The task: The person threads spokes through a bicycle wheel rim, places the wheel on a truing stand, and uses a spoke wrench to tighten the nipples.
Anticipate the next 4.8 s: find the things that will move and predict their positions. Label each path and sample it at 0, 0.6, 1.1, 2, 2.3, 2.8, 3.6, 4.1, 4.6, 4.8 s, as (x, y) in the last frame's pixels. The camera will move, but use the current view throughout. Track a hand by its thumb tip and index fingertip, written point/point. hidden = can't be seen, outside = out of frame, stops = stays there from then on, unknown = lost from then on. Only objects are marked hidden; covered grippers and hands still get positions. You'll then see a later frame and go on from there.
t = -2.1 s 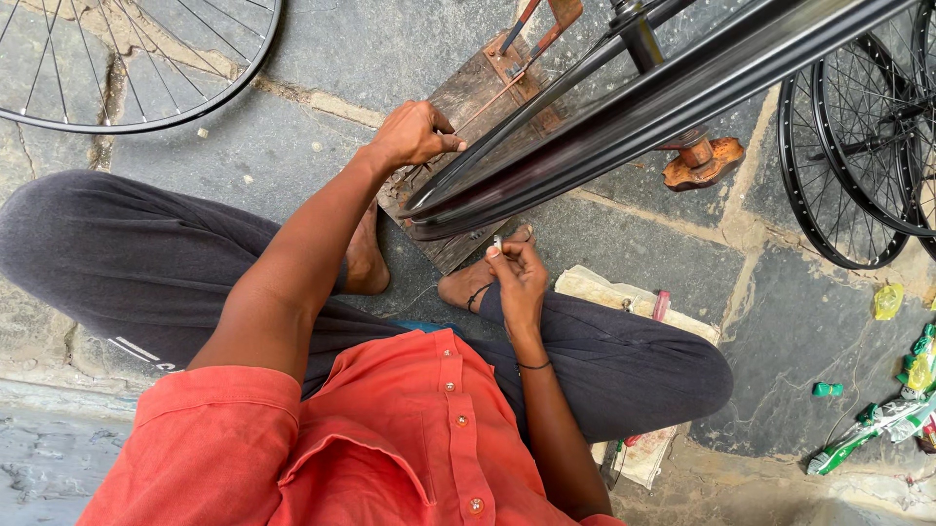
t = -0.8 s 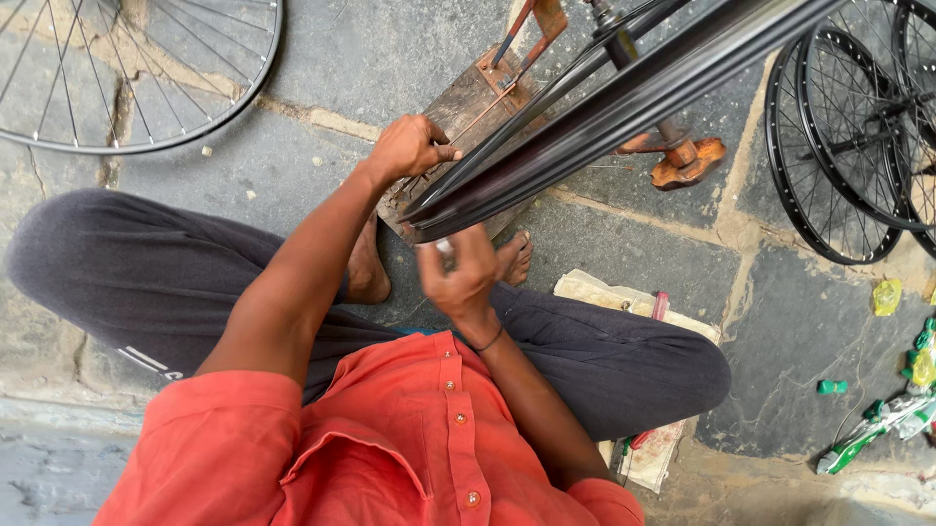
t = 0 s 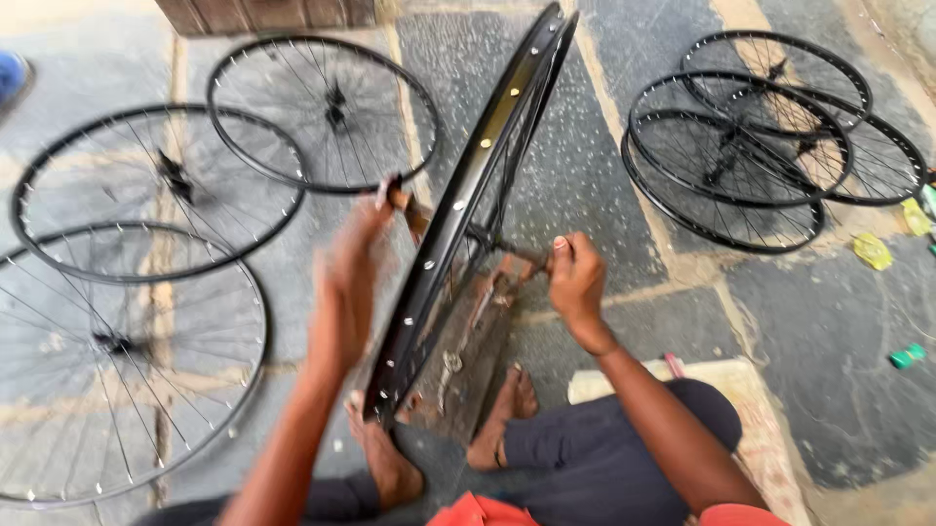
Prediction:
black spoked bicycle wheel: (471, 226) (471, 226) (471, 226) (471, 226) (471, 226) (471, 226) (502, 199) (499, 207) (467, 210) (484, 164)
rusty truing stand with wooden base: (468, 321) (471, 330) (446, 321) (447, 305) (467, 295) (445, 304) stops
left hand: (339, 263)/(376, 219) (401, 185)/(396, 211) (408, 166)/(397, 180) (428, 150)/(414, 167) (457, 138)/(436, 140) (330, 160)/(357, 226) (446, 260)/(462, 198) (428, 260)/(430, 206) (416, 258)/(417, 202) (417, 262)/(418, 193)
right hand: (553, 239)/(551, 249) (568, 251)/(567, 250) (552, 249)/(554, 241) (569, 218)/(566, 218) (552, 237)/(550, 235) (510, 344)/(534, 299) (470, 338)/(496, 302) (479, 339)/(511, 309) (460, 351)/(488, 321) (393, 376)/(434, 329)

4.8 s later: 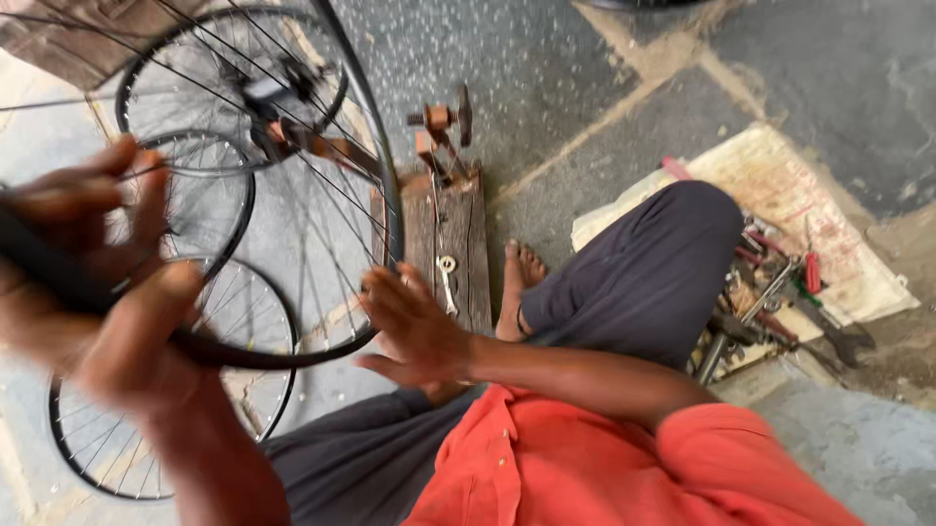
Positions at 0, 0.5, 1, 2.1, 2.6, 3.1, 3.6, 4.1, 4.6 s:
black spoked bicycle wheel: (219, 102) outside outside outside outside outside hidden hidden hidden
black spoked bicycle wheel: (234, 85) (234, 85) (234, 85) (234, 85) (234, 85) outside (124, 356) (261, 341) (324, 326)
left hand: (181, 263)/(104, 192) (200, 159)/(173, 109) (290, 181)/(282, 165) (255, 310)/(254, 306) (238, 176)/(263, 178) (49, 164)/(42, 178) (153, 350)/(138, 339) (188, 393)/(216, 375) (308, 366)/(289, 360)
right hand: (359, 347)/(361, 289) outside outside unknown

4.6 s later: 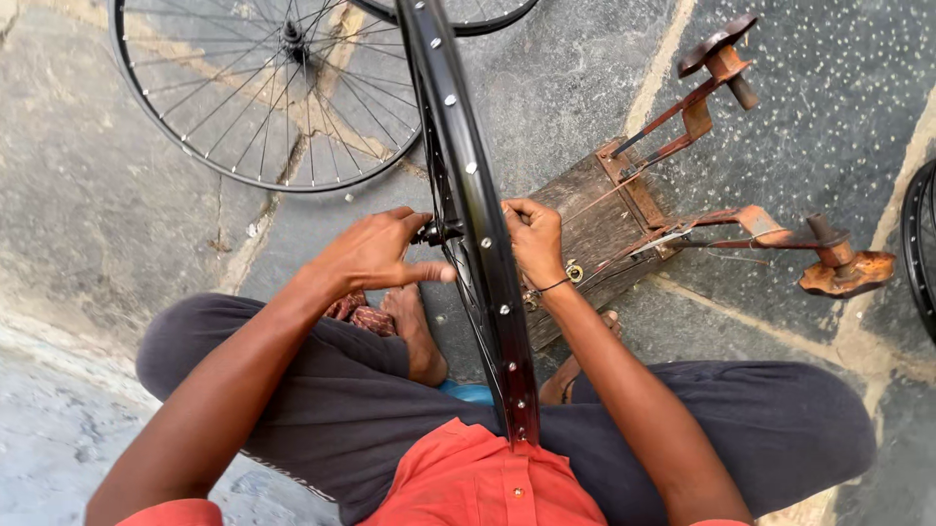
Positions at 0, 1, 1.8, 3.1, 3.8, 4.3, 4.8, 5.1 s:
black spoked bicycle wheel: (465, 234) (459, 202) (459, 204) (456, 208) (463, 214) (466, 212) (416, 224) (404, 215)
rusty truing stand with wooden base: (622, 219) (622, 219) (622, 219) (622, 219) (622, 219) (622, 219) (622, 219) (601, 256)
left hand: (450, 279)/(422, 224) (398, 175)/(387, 204) (402, 176)/(390, 206) (405, 182)/(395, 216) (409, 181)/(393, 211) (379, 197)/(374, 180) (414, 244)/(416, 239) (409, 247)/(405, 246)
right hand: (501, 206)/(494, 207) (493, 192)/(504, 209) (495, 197)/(498, 221) (489, 198)/(491, 223) (484, 193)/(493, 223) (492, 191)/(496, 220) (559, 155)/(572, 154) (752, 107)/(749, 108)

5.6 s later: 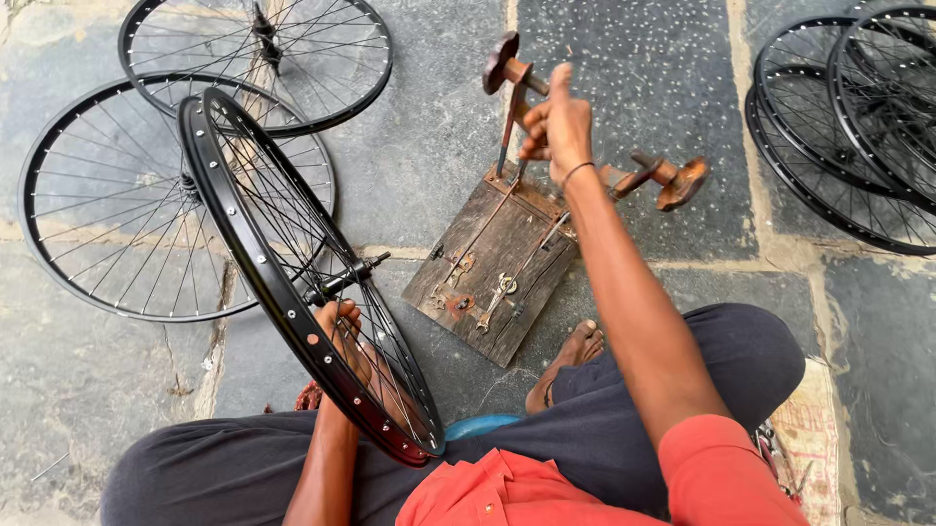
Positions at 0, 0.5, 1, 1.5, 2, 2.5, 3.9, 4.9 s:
black spoked bicycle wheel: (319, 281) (321, 280) (316, 280) (312, 269) (309, 118) (592, 94) (535, 177) (520, 183)
rusty truing stand with wooden base: (505, 245) (512, 253) (512, 258) (518, 253) (542, 267) (542, 267) (542, 267) (528, 274)
left hand: (338, 307)/(342, 309) (338, 305)/(340, 310) (336, 305)/(336, 308) (342, 312)/(345, 309) (254, 201)/(275, 164) (556, 130)/(561, 142) (553, 198)/(562, 178) (548, 200)/(548, 198)
right hand: (549, 80)/(537, 117) (549, 72)/(536, 106) (540, 89)/(531, 105) (569, 62)/(541, 114) (554, 291)/(572, 312) (573, 278)/(601, 269) (753, 222)/(767, 211) (733, 230)/(710, 228)

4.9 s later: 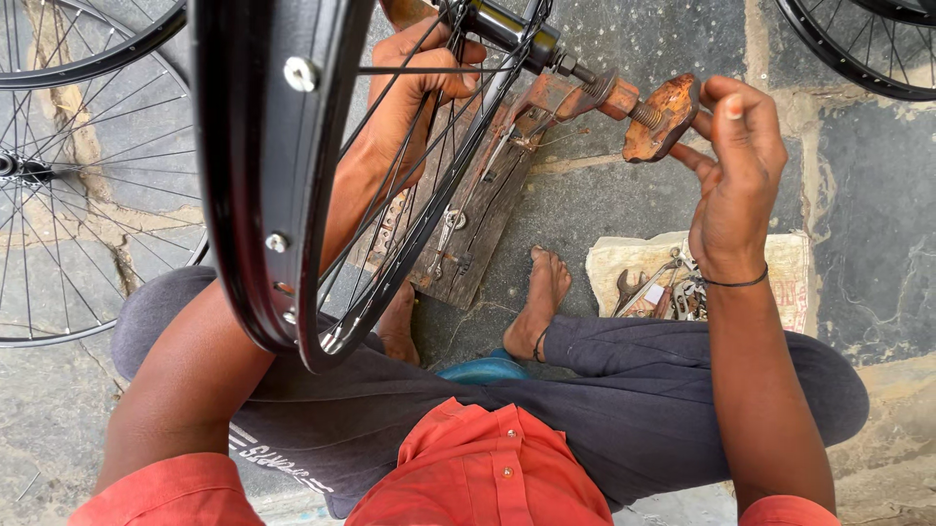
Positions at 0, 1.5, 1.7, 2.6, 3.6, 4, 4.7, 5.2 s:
black spoked bicycle wheel: (409, 66) (404, 48) (408, 51) (406, 59) (427, 67) (433, 56) (525, 8) (522, 11)
rusty truing stand with wooden base: (461, 183) (473, 173) (471, 175) (470, 174) (466, 181) (468, 172) (492, 181) (474, 227)
left hand: (457, 89)/(459, 79) (458, 81)/(476, 48) (459, 84)/(477, 49) (467, 72)/(477, 55) (468, 62)/(468, 61) (472, 60)/(470, 65) outside outside
right hand: (740, 102)/(707, 87) (657, 179)/(691, 64) (656, 177)/(691, 63) (717, 116)/(722, 67) (727, 114)/(668, 110) (778, 98)/(695, 84) (683, 175)/(654, 194) (678, 160)/(733, 92)

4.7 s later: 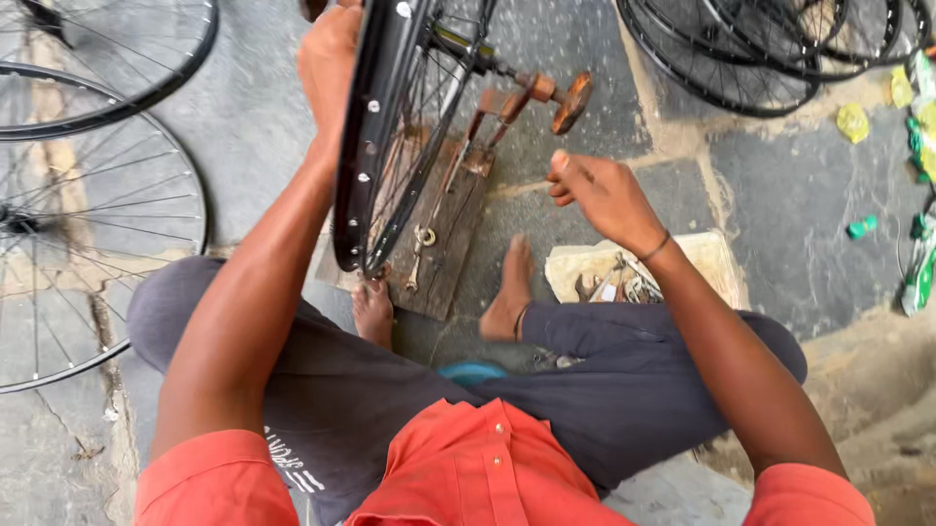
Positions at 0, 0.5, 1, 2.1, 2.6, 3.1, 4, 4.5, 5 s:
rusty truing stand with wooden base: (431, 197) (420, 226) (421, 205) (415, 194) (422, 191) (419, 202) (422, 205) (424, 207) (415, 196)
left hand: (385, 42)/(371, 49) outside outside outside outside outside (370, 15)/outside outside outside
right hand: (561, 162)/(556, 191) (547, 144)/(564, 94) (524, 130)/(534, 106) (530, 90)/(535, 96) (537, 96)/(555, 97) (492, 79)/(522, 71) (482, 102)/(521, 70) (544, 103)/(553, 96) (533, 105)/(542, 93)

